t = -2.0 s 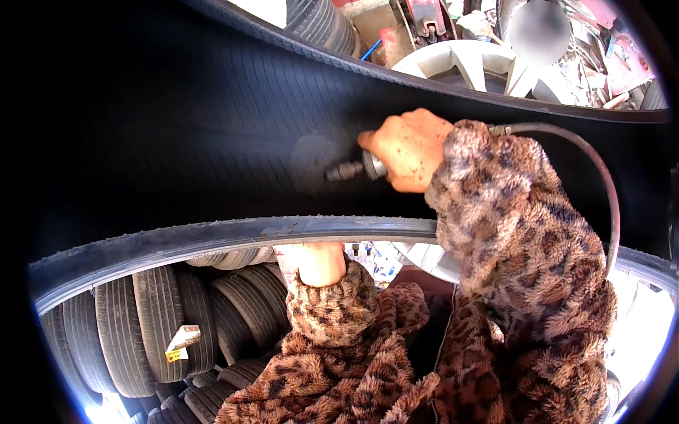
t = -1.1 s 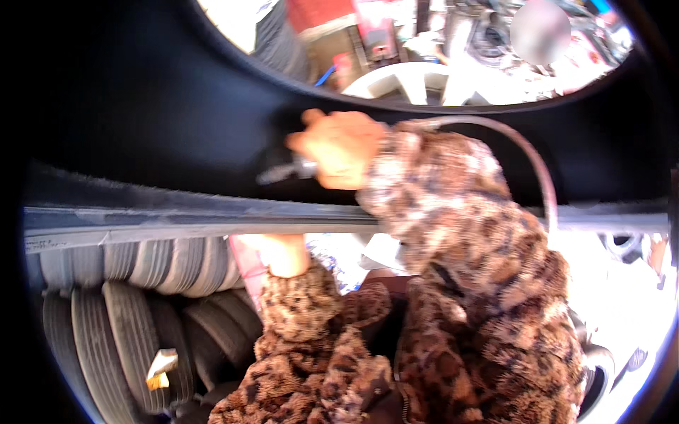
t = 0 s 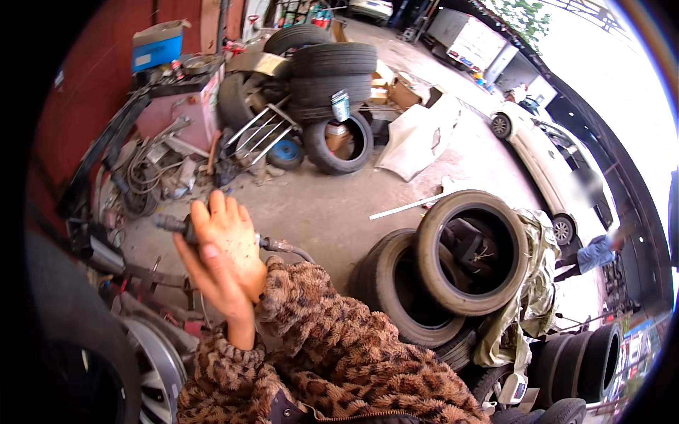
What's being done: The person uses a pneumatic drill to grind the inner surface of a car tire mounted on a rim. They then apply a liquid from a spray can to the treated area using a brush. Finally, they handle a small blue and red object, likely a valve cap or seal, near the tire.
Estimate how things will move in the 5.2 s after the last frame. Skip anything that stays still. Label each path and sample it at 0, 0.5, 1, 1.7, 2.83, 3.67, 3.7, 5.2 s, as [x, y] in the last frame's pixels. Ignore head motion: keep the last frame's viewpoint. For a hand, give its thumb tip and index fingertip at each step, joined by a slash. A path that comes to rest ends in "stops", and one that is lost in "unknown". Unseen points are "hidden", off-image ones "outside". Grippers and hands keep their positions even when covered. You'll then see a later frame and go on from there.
pneumatic grinder: [193, 228] [320, 109] [327, 119] [333, 136] hidden hidden hidden hidden
grey-brown air hose: [301, 253] [287, 166] [275, 179] [264, 160] [314, 266] stops
left hand: [202, 257]/[181, 240] [297, 180]/[285, 163] [309, 144]/[308, 141] [249, 149]/[237, 146] [265, 186]/[268, 186] [339, 351]/[342, 357] [344, 352]/[349, 359] outside
right hand: [197, 235]/[201, 222] [303, 106]/[313, 105] [327, 99]/[331, 102] [328, 129]/[330, 131] [277, 219]/[273, 219] [287, 378]/[285, 379] [292, 385]/[289, 385] outside

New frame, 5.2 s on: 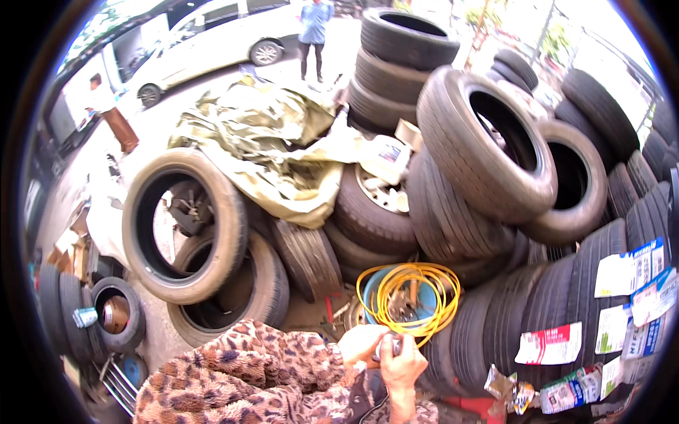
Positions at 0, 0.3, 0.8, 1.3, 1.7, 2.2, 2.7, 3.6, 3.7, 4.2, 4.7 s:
small metal can of rubber cement: [386, 347] [382, 360] [365, 374] [395, 369] [369, 297] [357, 388] [350, 299] [343, 359] [341, 359] [334, 317] [370, 373]
can cap with applicator brush: [395, 346] [394, 356] [394, 342] [419, 338] [396, 301] [379, 296] [361, 290] [360, 339] [359, 335] [351, 303] [387, 329]
left hand: [382, 360]/[387, 336] [388, 376]/[396, 333] [305, 343]/[305, 280] unknown
right hand: [386, 340]/[398, 340] [387, 344]/[392, 344] [379, 339]/[392, 344] [402, 335]/[401, 335] [385, 289]/[395, 296] [368, 364]/[376, 357] [348, 282]/[357, 273] [367, 346]/[351, 332] [363, 345]/[348, 330] [337, 313]/[338, 296] [384, 391]/[377, 365]

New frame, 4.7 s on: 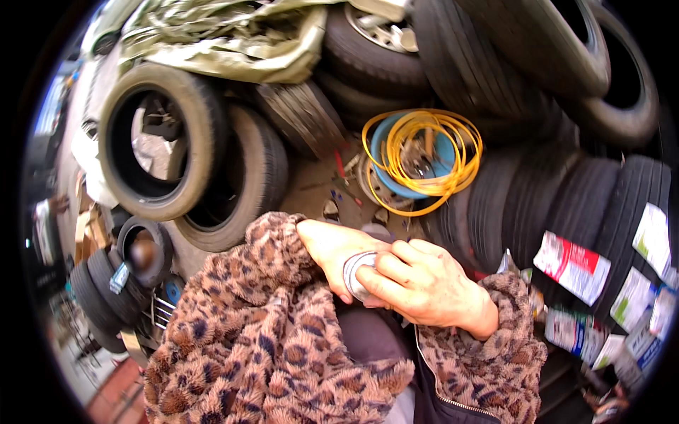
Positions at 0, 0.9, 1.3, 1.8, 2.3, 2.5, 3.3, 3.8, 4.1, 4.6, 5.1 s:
small metal can of rubber cement: [363, 276] [397, 232] [387, 253] [377, 265] [391, 301] [397, 340] [371, 395] [381, 405] stops
can cap with applicator brush: [380, 226] [451, 268] [398, 261] [384, 277] [396, 331] [387, 376] outside outside outside outside outside
left hand: [346, 304]/[395, 278] [393, 253]/[415, 215] [381, 266]/[399, 237] [367, 274]/[389, 254] [376, 310]/[400, 303] [379, 338]/[404, 337] [359, 392]/[381, 401] [370, 402]/[388, 411] [373, 405]/[390, 414] stops
right hand: [378, 299]/[368, 272] [435, 275]/[456, 251] [385, 262]/[405, 248] [378, 271]/[390, 266] [388, 326]/[404, 331] [380, 362]/[394, 373] [352, 423]/outside outside outside outside outside

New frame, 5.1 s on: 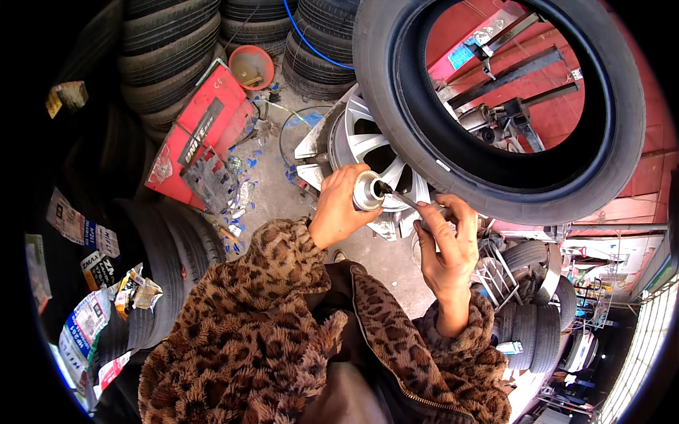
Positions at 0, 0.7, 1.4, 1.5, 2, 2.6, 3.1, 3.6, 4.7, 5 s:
small metal can of rubber cement: [368, 191] [365, 188] [346, 170] [330, 165] [281, 137] [298, 135] [305, 135] [310, 134] [306, 139] [310, 140]
can cap with applicator brush: [430, 215] [440, 217] [448, 125] [444, 97] [381, 78] [389, 73] [380, 79] [391, 72] [386, 76] [386, 76]
left hand: [378, 209]/[368, 167] [373, 206]/[367, 165] [357, 189]/[349, 148] [345, 187]/[333, 141] [309, 156]/[275, 114] [327, 155]/[291, 109] [332, 155]/[297, 112] [335, 153]/[301, 110] [334, 158]/[299, 116] [341, 159]/[302, 118]
right hand: [419, 229]/[421, 204] [425, 226]/[434, 207] [465, 123]/[448, 117] [458, 91]/[442, 90] [379, 72]/[381, 71] [383, 74]/[391, 66] [386, 66]/[379, 82] [388, 61]/[383, 75] [386, 65]/[384, 71] [386, 65]/[386, 68]

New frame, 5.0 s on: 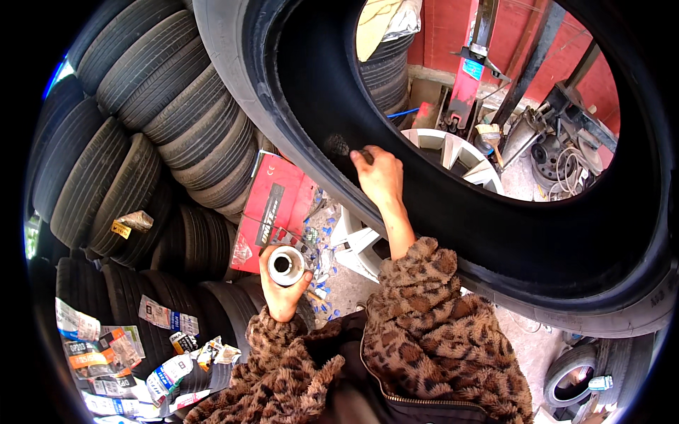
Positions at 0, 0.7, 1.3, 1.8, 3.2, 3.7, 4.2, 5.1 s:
small metal can of rubber cement: [285, 266] [295, 265] [294, 264] [304, 260] outside outside outside outside
can cap with applicator brush: [364, 157] [368, 154] [359, 163] [355, 150] outside outside outside outside
left hand: [313, 276]/[280, 246] [322, 275]/[288, 244] [321, 275]/[288, 245] [330, 269]/[297, 239] [299, 408]/[280, 412] [291, 422]/outside [296, 414]/[280, 422] outside
right hand: [354, 149]/[364, 145] [361, 158]/[365, 142] [354, 166]/[355, 150] [351, 157]/[354, 140] outside outside outside outside

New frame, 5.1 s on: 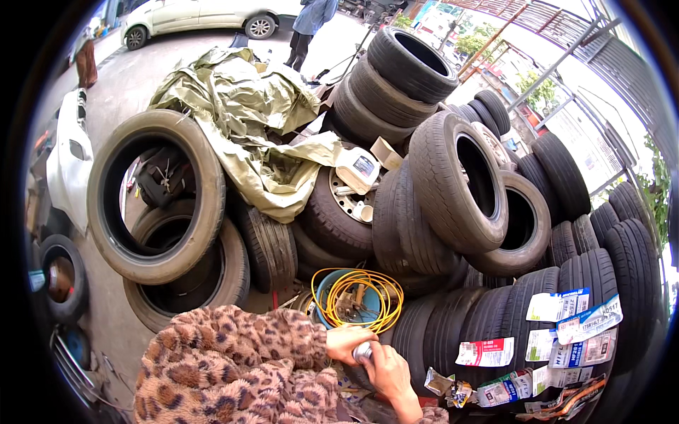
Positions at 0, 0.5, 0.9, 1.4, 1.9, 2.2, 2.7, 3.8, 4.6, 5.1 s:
small metal can of rubber cement: [362, 352] [329, 316] [333, 325] [320, 348] [307, 356] stops
can cap with applicator brush: [368, 355] [336, 320] [336, 332] [319, 354] [312, 356] [309, 356] stops
dirty work glove: [349, 304] [349, 304] [349, 304] [349, 304] [349, 304] [349, 304] [349, 304] [340, 296] [343, 293] [340, 289]
left hand: [357, 363]/[375, 340] [333, 334]/[346, 307] [327, 345]/[344, 322] [302, 367]/[313, 344] [250, 354]/[249, 347] [275, 342]/[275, 341] [321, 341]/[322, 339] [340, 318]/[338, 317] [325, 304]/[334, 301] [320, 303]/[325, 298]
right hand: [361, 358]/[373, 347] [331, 323]/[343, 310] [330, 331]/[344, 325] [314, 352]/[322, 355] [301, 362]/[308, 365] [296, 359]/[303, 364] [272, 396]/[268, 401] [272, 400]/[265, 402] [277, 404]/[270, 406] [278, 406]/[272, 409]

